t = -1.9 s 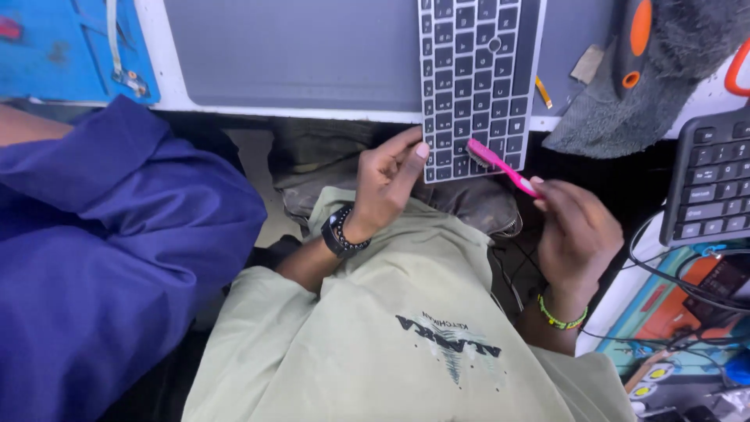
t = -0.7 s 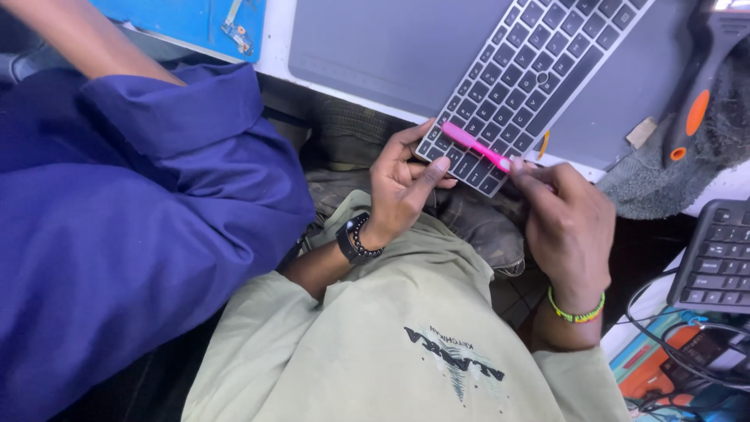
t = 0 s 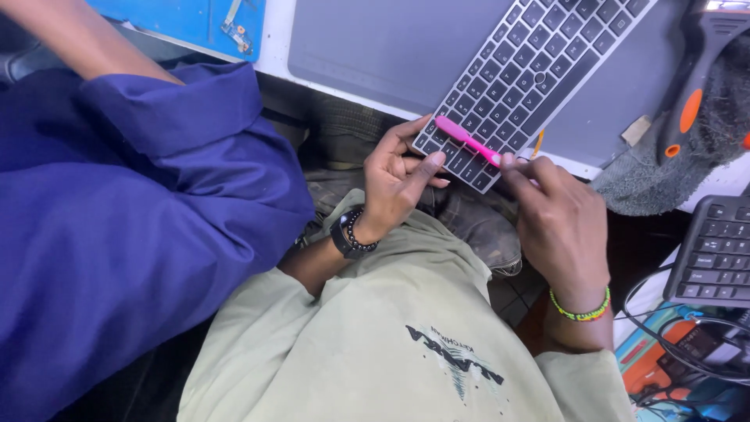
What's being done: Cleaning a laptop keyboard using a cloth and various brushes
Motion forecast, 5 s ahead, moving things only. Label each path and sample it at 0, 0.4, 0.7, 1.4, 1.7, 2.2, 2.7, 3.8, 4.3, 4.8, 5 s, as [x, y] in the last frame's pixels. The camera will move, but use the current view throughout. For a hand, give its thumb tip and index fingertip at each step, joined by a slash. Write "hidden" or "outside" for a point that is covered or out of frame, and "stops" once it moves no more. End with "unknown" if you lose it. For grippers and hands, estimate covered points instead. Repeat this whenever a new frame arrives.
pink toothbrush: [493, 157] [498, 158] [497, 161] [496, 155] [506, 166] [495, 152] [489, 153] [518, 193] [492, 151] [489, 143] [490, 142]
right hand: [531, 183]/[508, 164] [522, 185]/[513, 165] [520, 184]/[515, 169] [524, 188]/[509, 161] [531, 200]/[515, 168] [531, 185]/[514, 158] [519, 189]/[508, 161] [533, 207]/[531, 188] [519, 182]/[497, 158] [523, 179]/[498, 151] [526, 174]/[498, 143]

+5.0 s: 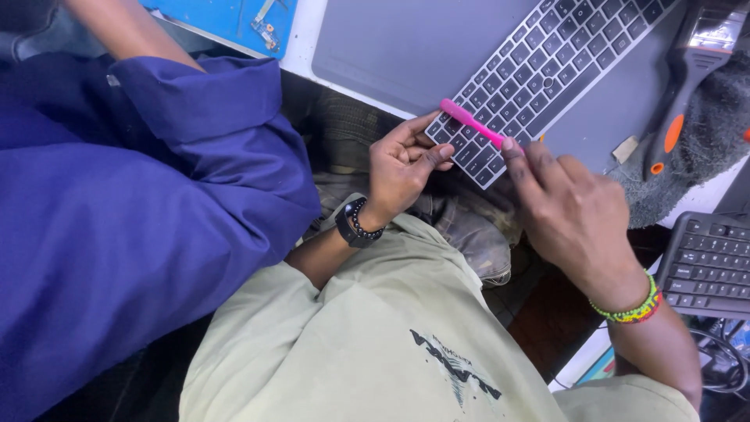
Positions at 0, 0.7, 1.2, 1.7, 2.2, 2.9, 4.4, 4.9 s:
pink toothbrush: [498, 140] [499, 140] [509, 124] [511, 123] [497, 143] [525, 131] [481, 156] [477, 152]
right hand: [531, 171]/[506, 140] [531, 174]/[511, 141] [542, 164]/[515, 133] [550, 153]/[522, 119] [535, 162]/[509, 130] [554, 157]/[532, 136] [512, 188]/[498, 165] [499, 195]/[488, 166]

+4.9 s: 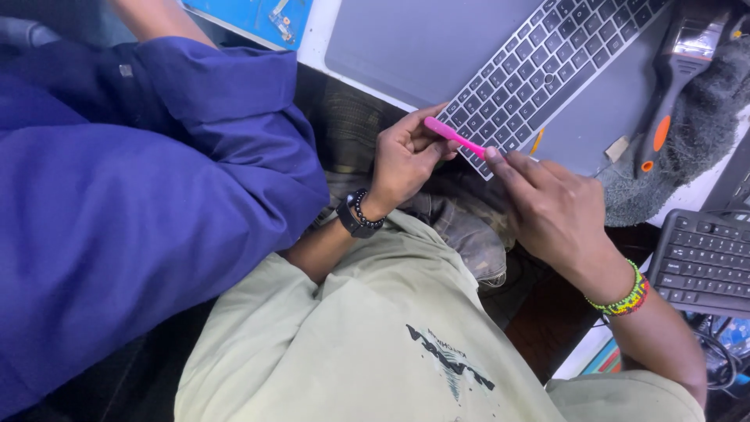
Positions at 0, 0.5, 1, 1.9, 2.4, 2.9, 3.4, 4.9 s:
pink toothbrush: [482, 152] [529, 109] [540, 139] [507, 182] [519, 163] [532, 145] [585, 109] [585, 104]
left hand: [457, 142]/[451, 104] [460, 145]/[451, 108] [459, 146]/[450, 108] [439, 136]/[439, 109] [437, 136]/[435, 108] [436, 136]/[433, 107] [444, 131]/[442, 102] [458, 135]/[454, 87]
right hand: [502, 193]/[492, 165] [549, 151]/[532, 118] [563, 168]/[549, 152] [539, 209]/[526, 179] [553, 193]/[540, 159] [583, 159]/[561, 138] [624, 133]/[601, 102] [618, 130]/[596, 106]

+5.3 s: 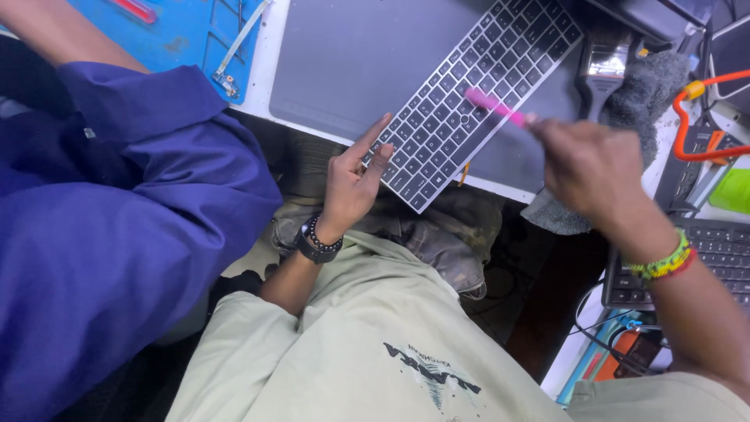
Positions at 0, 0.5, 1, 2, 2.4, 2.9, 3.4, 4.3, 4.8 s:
silver laptop keyboard with black keys: [473, 97] [473, 101] [446, 132] [449, 131] [448, 132] [445, 133] [443, 134] [441, 132] [438, 128]
pink toothbrush: [518, 118] [502, 129] [540, 93] [501, 123] [478, 139] [489, 127] [483, 131] [506, 125] [473, 183]
left hand: [390, 149]/[388, 118] [385, 145]/[389, 119] [349, 161]/[361, 139] [350, 156]/[363, 138] [350, 155]/[362, 138] [343, 155]/[347, 130] [349, 159]/[352, 143] [347, 172]/[333, 143] [345, 175]/[334, 146]
right hand: [548, 140]/[529, 124] [537, 131]/[521, 129] [542, 140]/[532, 126] [525, 149]/[511, 128] [512, 163]/[495, 145] [515, 155]/[504, 135] [521, 150]/[496, 118] [520, 159]/[508, 146] [510, 217]/[489, 183]

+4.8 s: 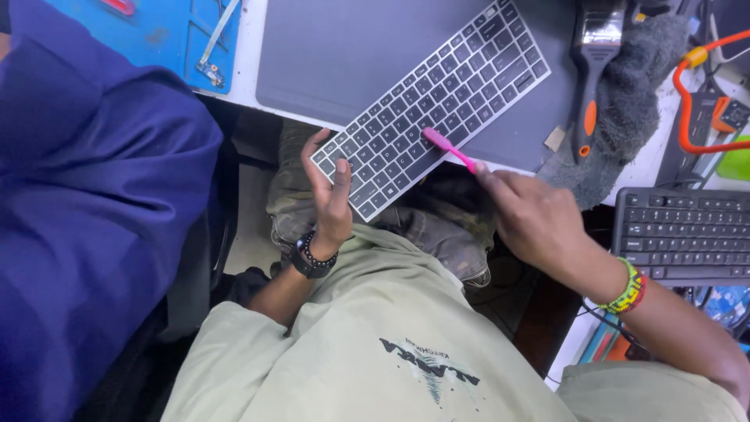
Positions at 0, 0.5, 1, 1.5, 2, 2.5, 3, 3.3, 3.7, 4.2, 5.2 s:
silver laptop keyboard with black keys: [432, 109] [437, 114] [442, 106] [432, 110] [433, 140] [438, 136] [433, 116] [432, 110] [428, 111] [425, 104] [432, 99]
pink toothbrush: [472, 165] [549, 145] [413, 200] [512, 139] [540, 139] [561, 149] [497, 186] [509, 135] [512, 113] [507, 109] [484, 106]
left hand: [339, 163]/[326, 134] [324, 170]/[338, 139] [330, 177]/[328, 147] [368, 186]/[321, 128] [374, 221]/[323, 169] [376, 221]/[330, 167] [357, 193]/[301, 91] [364, 201]/[286, 89] [338, 181]/[304, 86] [263, 117]/[317, 65] [279, 92]/[347, 50]
right hand: [512, 198]/[488, 164] [556, 169]/[554, 153] [446, 219]/[429, 195] [520, 161]/[520, 136] [530, 143]/[544, 139] [546, 164]/[554, 156] [508, 182]/[490, 184] [494, 124]/[494, 130] [482, 108]/[486, 111] [474, 103]/[483, 117] [462, 105]/[471, 114]

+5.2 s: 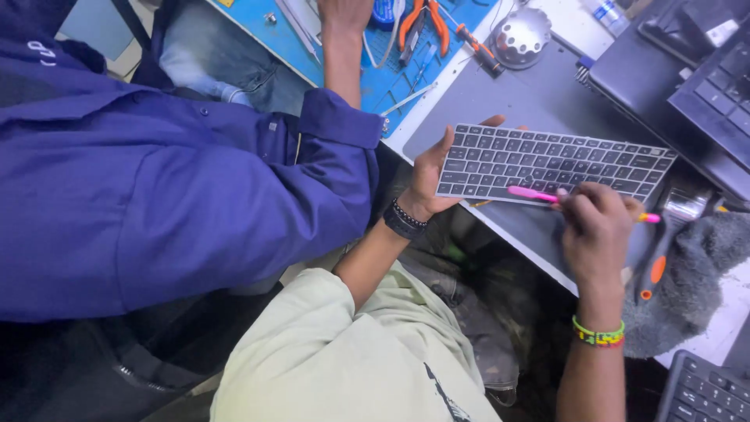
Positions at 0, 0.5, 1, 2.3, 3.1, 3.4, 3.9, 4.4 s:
silver laptop keyboard with black keys: [551, 168] [558, 169] [552, 170] [548, 171] [563, 189] [566, 194] [549, 217] [529, 175]
pink toothbrush: [580, 204] [571, 195] [562, 201] [596, 232] [591, 242] [541, 240] [497, 257] [531, 258]
left hand: [454, 123]/[506, 119] [455, 121]/[509, 117] [451, 121]/[507, 118] [458, 109]/[511, 105] [473, 128]/[517, 128] [484, 149]/[526, 147] [456, 161]/[512, 178] [442, 171]/[468, 188]
right hand: [562, 197]/[567, 206] [545, 191]/[554, 200] [537, 200]/[542, 205] [583, 233]/[596, 228] [601, 250]/[595, 232] [542, 254]/[555, 240] [500, 273]/[502, 258] [529, 269]/[532, 262]

